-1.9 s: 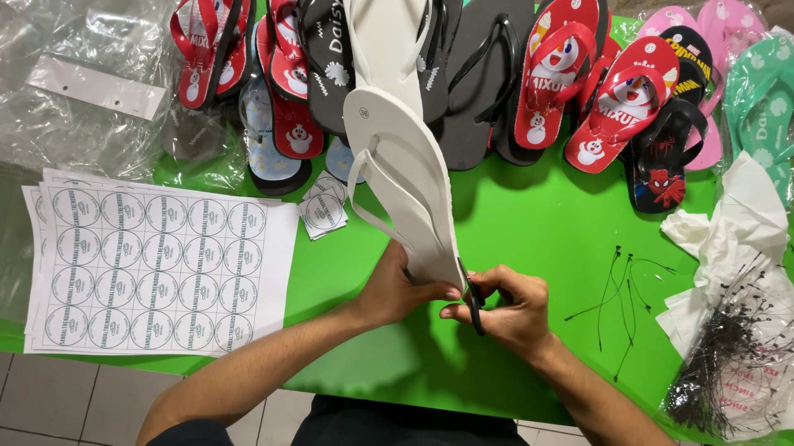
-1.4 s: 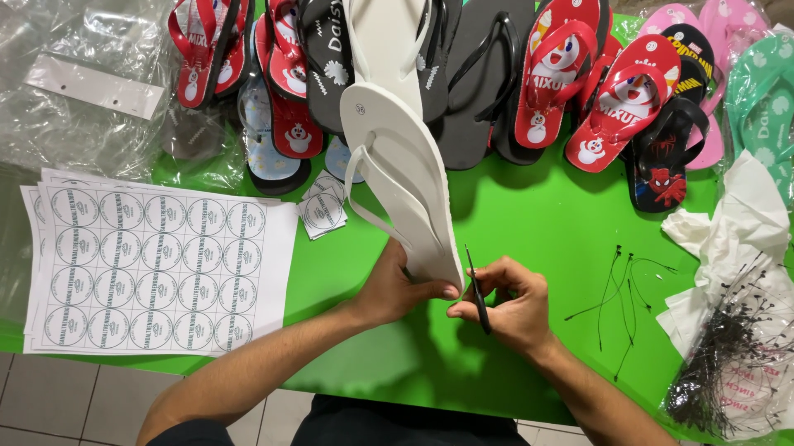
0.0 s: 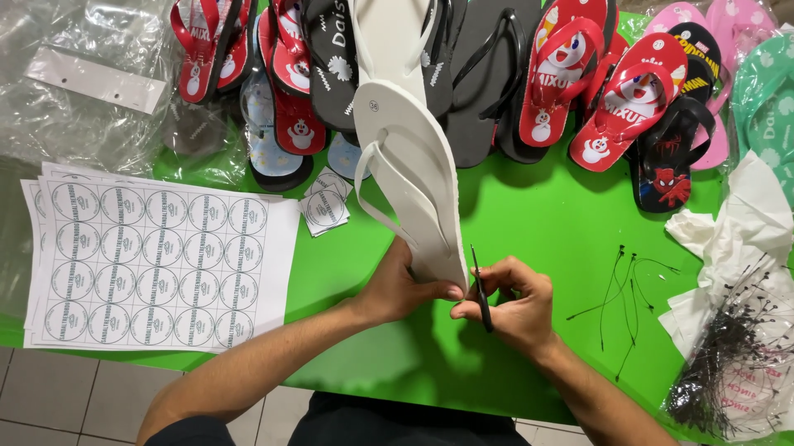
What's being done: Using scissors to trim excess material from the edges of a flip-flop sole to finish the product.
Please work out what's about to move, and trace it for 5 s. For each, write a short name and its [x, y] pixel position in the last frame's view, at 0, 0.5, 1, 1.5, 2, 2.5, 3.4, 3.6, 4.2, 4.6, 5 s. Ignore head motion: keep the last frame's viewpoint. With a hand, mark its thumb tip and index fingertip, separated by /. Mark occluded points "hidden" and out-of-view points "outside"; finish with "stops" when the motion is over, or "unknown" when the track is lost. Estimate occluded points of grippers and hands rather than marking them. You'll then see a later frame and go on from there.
white flip-flop: [413, 183] [413, 182] [391, 175] [387, 175] [398, 176] [394, 175] [401, 174] [401, 174] [405, 178] stops

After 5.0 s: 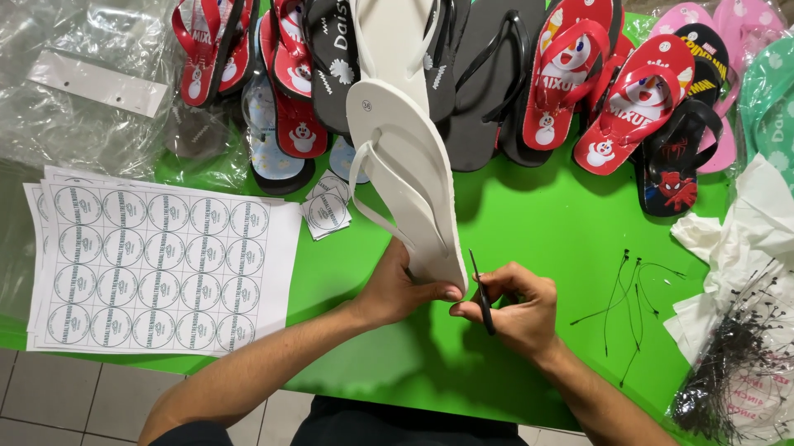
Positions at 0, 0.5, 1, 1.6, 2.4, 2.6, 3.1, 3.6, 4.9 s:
white flip-flop: [409, 183] [414, 187] [421, 189] [416, 187] [418, 189] [424, 189] [439, 199] [493, 253] [438, 204]
black-handled scissors: [481, 294] [477, 298] [476, 301] [479, 299] [477, 303] [480, 295] [536, 263] [593, 242] [575, 238]
left hand: [456, 293]/[441, 246] [457, 294]/[446, 247] [460, 298]/[446, 246] [466, 299]/[451, 248] [461, 299]/[450, 249] [458, 298]/[450, 248] [416, 312]/[440, 257] [412, 309]/[461, 241] [400, 262]/[407, 261]
right hand: [457, 304]/[476, 284] [450, 306]/[473, 285] [448, 315]/[473, 285] [453, 314]/[476, 284] [448, 319]/[472, 287] [456, 312]/[478, 283] [515, 280]/[517, 244] [561, 241]/[578, 228] [535, 242]/[555, 221]

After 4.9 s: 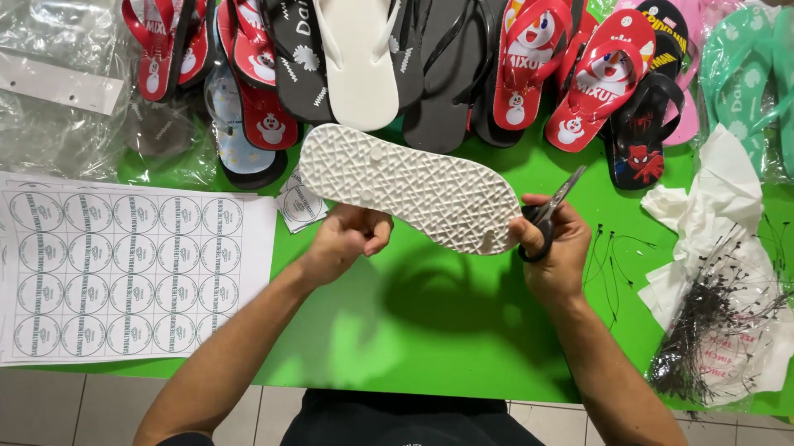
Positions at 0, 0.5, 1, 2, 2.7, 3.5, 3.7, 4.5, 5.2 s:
white flip-flop: [409, 187] [397, 178] [366, 198] [380, 204] [379, 203] [384, 205] [386, 209] [389, 211] [392, 215]
black-handled scissors: [546, 214] [508, 244] [486, 247] [485, 252] [474, 255] [465, 272] [463, 273] [465, 271] [459, 272]
left hand: [372, 247]/[380, 245] [402, 238]/[364, 174] [405, 250]/[396, 241] [403, 253]/[394, 249] [405, 248]/[394, 248] [406, 254]/[395, 252] [407, 255]/[396, 254] [413, 256]/[395, 263] [417, 257]/[398, 269]
right hand: [508, 220]/[527, 198] [467, 262]/[484, 210] [460, 275]/[470, 236] [459, 257]/[481, 236] [451, 262]/[467, 234] [452, 274]/[449, 246] [450, 275]/[448, 251] [451, 275]/[453, 260] [448, 278]/[451, 268]

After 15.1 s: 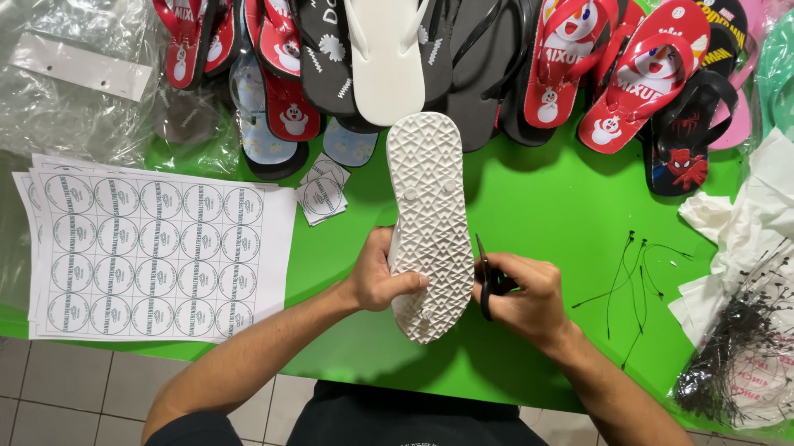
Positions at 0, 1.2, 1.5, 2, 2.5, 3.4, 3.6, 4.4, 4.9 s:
white flip-flop: [431, 227] [431, 230] [429, 229] [433, 233] [430, 231] [438, 286] [429, 309] [398, 254] [359, 234]
black-handled scissors: [485, 275] [483, 277] [489, 276] [483, 278] [489, 276] [555, 241] [553, 238] [545, 245] [515, 271]
left hand: [442, 280]/[422, 281] [443, 280]/[424, 282] [442, 280]/[426, 281] [444, 284]/[427, 286] [440, 280]/[426, 280] [422, 329]/[439, 310] [410, 312]/[440, 315] [460, 318]/[459, 202] [435, 258]/[436, 215]
right hand: [470, 277]/[475, 272] [480, 277]/[476, 271] [474, 276]/[476, 274] [471, 278]/[474, 274] [471, 276]/[475, 274] [526, 237]/[531, 227] [526, 224]/[538, 215] [519, 244]/[540, 228] [473, 281]/[496, 252]

